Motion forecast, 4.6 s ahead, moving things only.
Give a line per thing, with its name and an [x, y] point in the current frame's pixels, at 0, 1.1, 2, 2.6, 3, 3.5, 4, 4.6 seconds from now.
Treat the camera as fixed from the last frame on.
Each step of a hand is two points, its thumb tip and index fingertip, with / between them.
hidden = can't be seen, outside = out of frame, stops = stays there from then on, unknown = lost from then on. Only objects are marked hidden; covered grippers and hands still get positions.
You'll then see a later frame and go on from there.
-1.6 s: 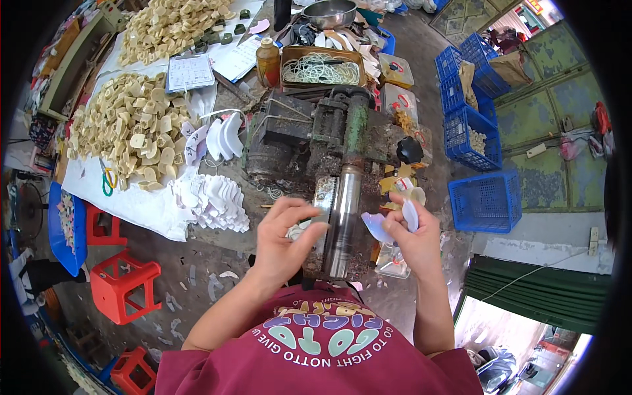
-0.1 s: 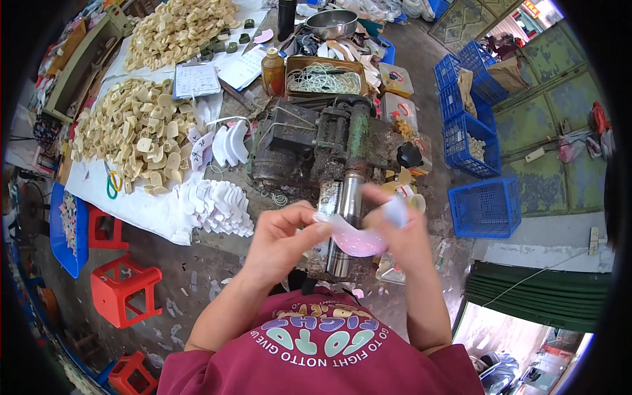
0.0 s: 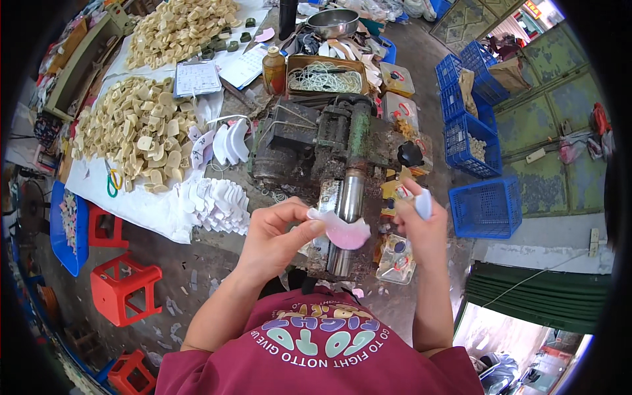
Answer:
pink curved fabric piece: [346, 232] [325, 222] hidden hidden hidden hidden hidden hidden
lavender curved fabric piece: hidden hidden hidden [336, 227] [317, 229] hidden hidden hidden
pale lilac curved fabric piece: [423, 204] [418, 204] [320, 216] [407, 208] [384, 216] [410, 218] [377, 230] [269, 192]
left hand: [325, 228]/[327, 226] [298, 231]/[300, 218] [299, 225]/[300, 225] [329, 232]/[331, 225] [324, 229]/[321, 219] [168, 199]/[167, 199] [227, 228]/[222, 218] [246, 202]/[245, 202]
right hand: [395, 203]/[401, 181] [394, 202]/[403, 181] [290, 244]/[306, 186] [376, 213]/[380, 182] [369, 218]/[371, 197] [426, 191]/[396, 186] [385, 227]/[386, 199] [391, 202]/[400, 172]

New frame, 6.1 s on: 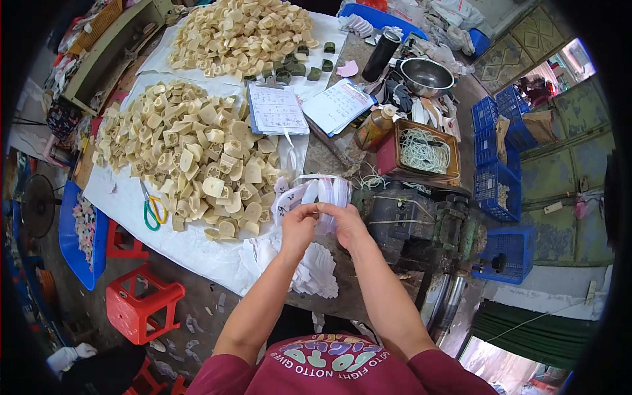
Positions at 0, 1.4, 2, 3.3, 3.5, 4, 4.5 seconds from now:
stack of white curved fabric pieces: [327, 198] [395, 357] [407, 353] [377, 337] [366, 309] [473, 333] [491, 337]
left hand: [314, 220]/[322, 207] [392, 342]/[383, 314] [381, 334]/[384, 324] [341, 304]/[357, 294] [327, 276]/[345, 260] [459, 298]/[472, 297] [445, 325]/[446, 305]
right hand: [324, 205]/[324, 202] [423, 346]/[420, 335] [408, 332]/[404, 333] [435, 372]/[434, 370] [462, 366]/[459, 358] [435, 352]/[488, 310] [457, 341]/[472, 322]

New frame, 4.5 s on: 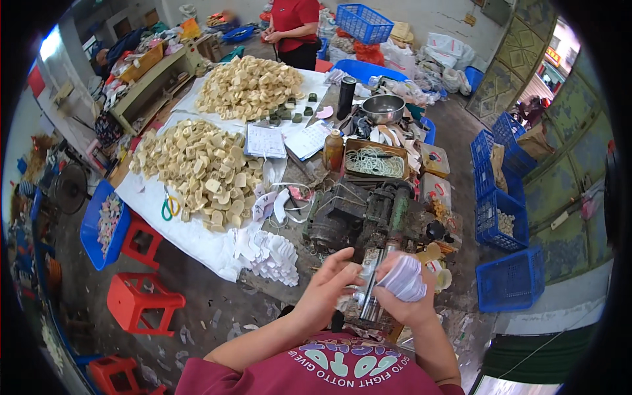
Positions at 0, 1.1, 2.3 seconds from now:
stack of white curved fabric pieces: [403, 277] [402, 278] [438, 276]
left hand: [357, 271]/[364, 260] [381, 286]/[383, 291] [317, 256]/[315, 256]
right hand: [373, 293]/[382, 267] [383, 299]/[384, 271] [432, 293]/[419, 273]

